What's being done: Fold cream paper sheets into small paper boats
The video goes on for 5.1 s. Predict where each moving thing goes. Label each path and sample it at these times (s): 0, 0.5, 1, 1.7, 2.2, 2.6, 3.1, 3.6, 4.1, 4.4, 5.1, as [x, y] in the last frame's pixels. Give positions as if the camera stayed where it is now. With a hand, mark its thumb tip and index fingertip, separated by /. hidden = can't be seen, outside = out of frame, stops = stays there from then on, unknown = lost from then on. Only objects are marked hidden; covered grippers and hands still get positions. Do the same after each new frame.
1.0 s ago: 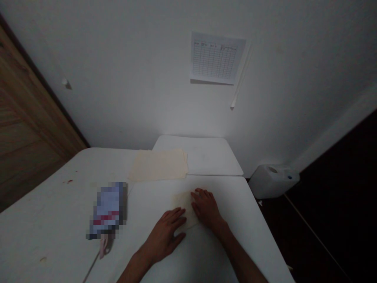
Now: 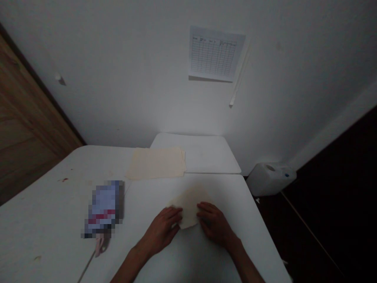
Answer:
left hand: [176, 226]/[184, 219] [172, 223]/[183, 204] [170, 223]/[180, 212] [172, 229]/[182, 227] [180, 220]/[184, 220] [184, 207]/[183, 211] [185, 205]/[184, 207] [186, 205]/[184, 206] stops
right hand: [203, 221]/[196, 217] [203, 224]/[197, 218] [202, 224]/[197, 220] [203, 218]/[199, 219] [203, 221]/[199, 217] [198, 228]/[196, 213] [198, 229]/[196, 213] [197, 230]/[192, 217] [197, 231]/[191, 217] [197, 224]/[193, 220] [195, 228]/[191, 213]

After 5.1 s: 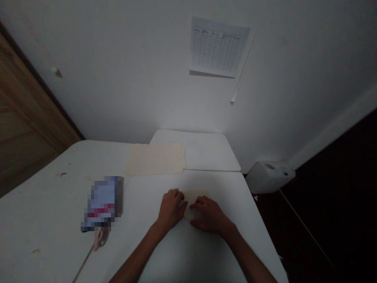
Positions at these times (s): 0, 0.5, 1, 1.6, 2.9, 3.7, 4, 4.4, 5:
left hand: [185, 202]/[184, 201] [185, 202]/[184, 201] [180, 212]/[182, 206] [181, 207]/[182, 206] [184, 204]/[185, 201] stops

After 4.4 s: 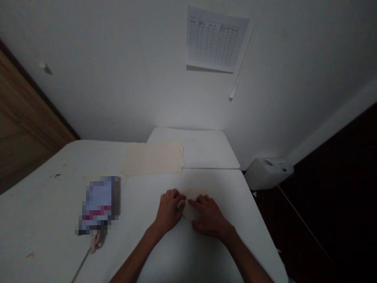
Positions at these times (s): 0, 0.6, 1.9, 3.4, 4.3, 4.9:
left hand: [183, 203]/[186, 199] [184, 203]/[187, 200] [183, 205]/[186, 201] [178, 234]/[192, 220] [177, 234]/[192, 221] [177, 226]/[185, 214]

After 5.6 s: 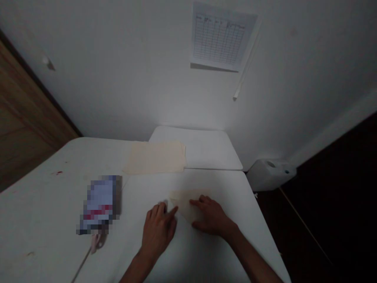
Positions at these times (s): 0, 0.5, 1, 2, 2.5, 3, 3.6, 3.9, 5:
left hand: [172, 217]/[178, 206] [165, 211]/[168, 200] [182, 220]/[187, 211] [186, 215]/[192, 202] [186, 216]/[190, 203] [176, 205]/[170, 197] [166, 198]/[165, 195] [184, 211]/[190, 204] [186, 217]/[192, 214]
right hand: [195, 228]/[190, 202] [195, 228]/[190, 201] [195, 228]/[193, 203] [194, 225]/[190, 202] [194, 225]/[190, 200] [193, 227]/[191, 200] [193, 226]/[191, 200] [194, 227]/[192, 201] [208, 210]/[210, 195]

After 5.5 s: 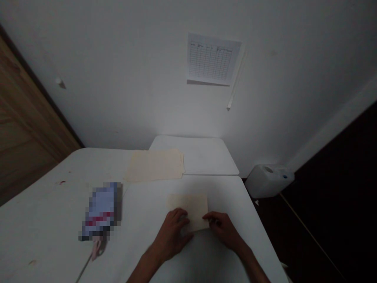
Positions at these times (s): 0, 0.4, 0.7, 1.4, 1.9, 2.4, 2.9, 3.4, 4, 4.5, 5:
left hand: [189, 234]/[191, 225] [188, 225]/[190, 226] [192, 227]/[195, 218] [185, 226]/[189, 218] [186, 229]/[189, 227] [186, 225]/[189, 226] [187, 229]/[190, 225] stops
right hand: [211, 222]/[204, 219] [211, 224]/[205, 228] [208, 225]/[204, 231] [202, 223]/[199, 223] [195, 213]/[192, 209] [193, 211]/[190, 201] [192, 210]/[190, 200] [195, 207]/[191, 198] [194, 208]/[191, 199] [200, 222]/[193, 220] [199, 227]/[191, 220]

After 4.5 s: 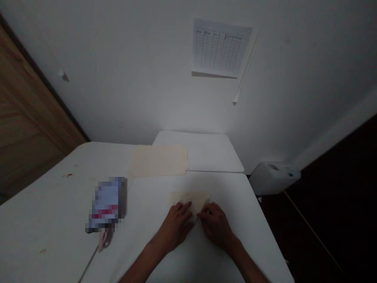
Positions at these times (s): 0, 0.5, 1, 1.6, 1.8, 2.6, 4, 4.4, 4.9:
left hand: [191, 224]/[194, 220] [192, 224]/[195, 220] [191, 224]/[194, 220] [192, 226]/[195, 219] [193, 227]/[195, 219] [190, 228]/[194, 219] [192, 224]/[195, 220] [192, 225]/[194, 220] [188, 215]/[194, 216]
right hand: [203, 217]/[197, 216] [202, 223]/[195, 216] [203, 226]/[195, 219] [202, 228]/[191, 224] [202, 229]/[191, 225] [209, 213]/[206, 207] [205, 233]/[193, 217] [213, 223]/[202, 207] [202, 206]/[200, 202]

